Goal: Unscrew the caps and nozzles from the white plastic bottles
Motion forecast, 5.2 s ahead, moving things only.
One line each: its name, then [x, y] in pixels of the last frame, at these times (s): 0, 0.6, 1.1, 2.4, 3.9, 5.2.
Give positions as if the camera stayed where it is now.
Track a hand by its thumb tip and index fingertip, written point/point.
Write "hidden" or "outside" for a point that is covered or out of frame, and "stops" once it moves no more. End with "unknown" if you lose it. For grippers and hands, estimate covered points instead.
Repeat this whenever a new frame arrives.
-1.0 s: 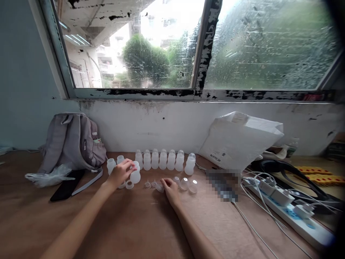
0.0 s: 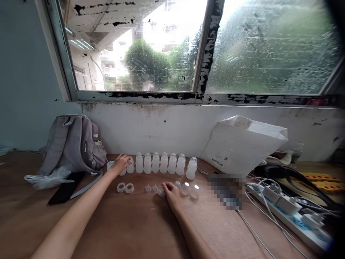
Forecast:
white screw ring: [161, 193] [158, 191] [147, 195] [148, 198] [135, 188] [133, 185]
clear nozzle: [161, 189] [159, 187] [150, 192] [151, 193] [161, 190] [161, 189]
left hand: [132, 162]/[131, 161] [154, 196]/[154, 185] [149, 196]/[151, 190] [149, 203]/[151, 192] [135, 191]/[134, 180] [132, 178]/[135, 168]
right hand: [164, 183]/[162, 187] [163, 183]/[162, 188] [149, 194]/[150, 194] [155, 197]/[152, 193] [164, 189]/[163, 184] [162, 188]/[161, 187]

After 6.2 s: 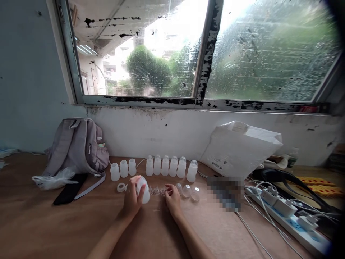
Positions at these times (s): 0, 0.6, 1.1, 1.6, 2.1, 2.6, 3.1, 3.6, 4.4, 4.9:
white plastic bottle: [143, 192] [147, 202] [154, 226] [150, 224] [144, 211] [140, 208] [146, 209] [149, 223] [146, 219] [146, 220]
clear dome cap: [140, 180] [146, 190] [156, 197] [159, 194] [174, 183] [178, 198] stops
white screw ring: [141, 184] [147, 194] [155, 204] [157, 202] [145, 193] [137, 191] [143, 192] [153, 201] stops
clear nozzle: hidden hidden hidden hidden [144, 186] [136, 185] [142, 185] [146, 187] [153, 192] [154, 192]
left hand: [142, 185]/[140, 176] [152, 201]/[144, 189] [157, 206]/[161, 211] [153, 203]/[163, 213] [142, 195]/[150, 197] [138, 193]/[144, 193] [144, 196]/[149, 195] [155, 219]/[158, 221] [150, 220]/[156, 211] [151, 221]/[157, 212]
right hand: [168, 191]/[165, 186] [166, 186]/[164, 183] [151, 186]/[153, 193] [159, 182]/[158, 188] [174, 178]/[173, 177] [182, 196]/[180, 191] [166, 187]/[166, 185] [146, 196]/[148, 200] [154, 185]/[154, 190] [155, 187]/[156, 191]

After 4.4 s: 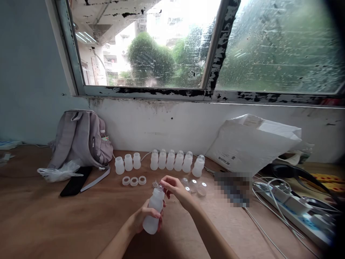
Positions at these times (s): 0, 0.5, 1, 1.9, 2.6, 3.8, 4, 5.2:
white plastic bottle: [154, 214] [154, 216] [151, 197] [149, 188] [146, 161] stops
white screw ring: [158, 194] [160, 195] [166, 186] [161, 201] [157, 201] [155, 201] [154, 202] [127, 192]
clear nozzle: [161, 188] [162, 188] [168, 181] [162, 196] [157, 198] stops
left hand: [158, 215]/[164, 206] [160, 217]/[164, 208] [156, 200]/[154, 188] [150, 188]/[149, 183] [149, 160]/[148, 157] [158, 205]/[158, 196] [156, 206]/[158, 196] [130, 194]/[128, 188]
right hand: [162, 181]/[161, 186] [163, 183]/[164, 187] [168, 176]/[167, 177] [163, 195]/[161, 196] [157, 200]/[155, 197] [159, 197]/[157, 199] [158, 197]/[156, 201] [158, 197]/[156, 195]

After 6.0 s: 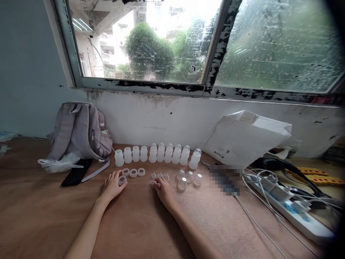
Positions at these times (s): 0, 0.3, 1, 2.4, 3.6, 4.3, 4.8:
white plastic bottle: [153, 155] [153, 155] [153, 155] [153, 155] [155, 198] [159, 214] [157, 213]
clear dome cap: [154, 146] [154, 146] [154, 146] [154, 146] [150, 177] [168, 192] [170, 189]
white screw ring with clear nozzle: [154, 149] [154, 149] [154, 149] [154, 149] [151, 182] [166, 196] [167, 194]
left hand: [125, 181]/[123, 172] [126, 180]/[125, 173] [132, 182]/[134, 178] [152, 155]/[153, 148] [151, 184]/[151, 179] [168, 211]/[168, 199] [161, 200]/[169, 203]
right hand: [156, 184]/[154, 181] [157, 182]/[155, 180] [156, 183]/[155, 181] [162, 177]/[161, 177] [159, 193]/[153, 191] [170, 185]/[169, 192] [174, 182]/[168, 184]

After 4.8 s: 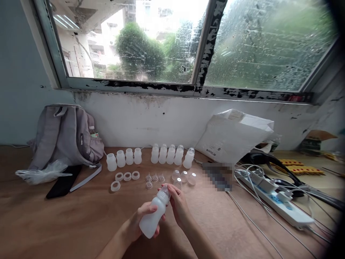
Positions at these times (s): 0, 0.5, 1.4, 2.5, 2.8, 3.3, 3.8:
white plastic bottle: [153, 218] [151, 216] [157, 217] [156, 227] [155, 231] [158, 233] [158, 230]
white screw ring with clear nozzle: [163, 196] [162, 197] [162, 198] [162, 203] [163, 205] [165, 205] [166, 204]
left hand: [156, 205]/[165, 207] [151, 200]/[165, 206] [166, 213]/[162, 200] [160, 205]/[165, 207] [158, 204]/[167, 219] [158, 206]/[170, 216] [160, 203]/[171, 213]
right hand: [169, 185]/[163, 187] [169, 185]/[162, 184] [163, 189]/[163, 187] [160, 192]/[162, 194] [159, 194]/[161, 198] [161, 192]/[163, 197] [164, 188]/[164, 198]

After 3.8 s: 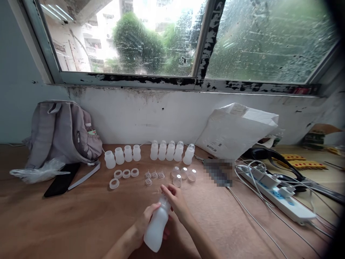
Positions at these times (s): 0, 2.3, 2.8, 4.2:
white plastic bottle: [156, 228] [153, 224] [150, 222] [147, 226]
clear dome cap: [167, 193] [192, 179] [186, 182] [186, 182]
white screw ring with clear nozzle: [165, 202] [155, 197] [152, 196] [152, 197]
left hand: [159, 201]/[170, 211] [151, 199]/[160, 201] [149, 199]/[158, 200] [153, 218]/[158, 210]
right hand: [162, 186]/[163, 196] [195, 172]/[189, 175] [190, 173]/[190, 174] [161, 189]/[160, 191]

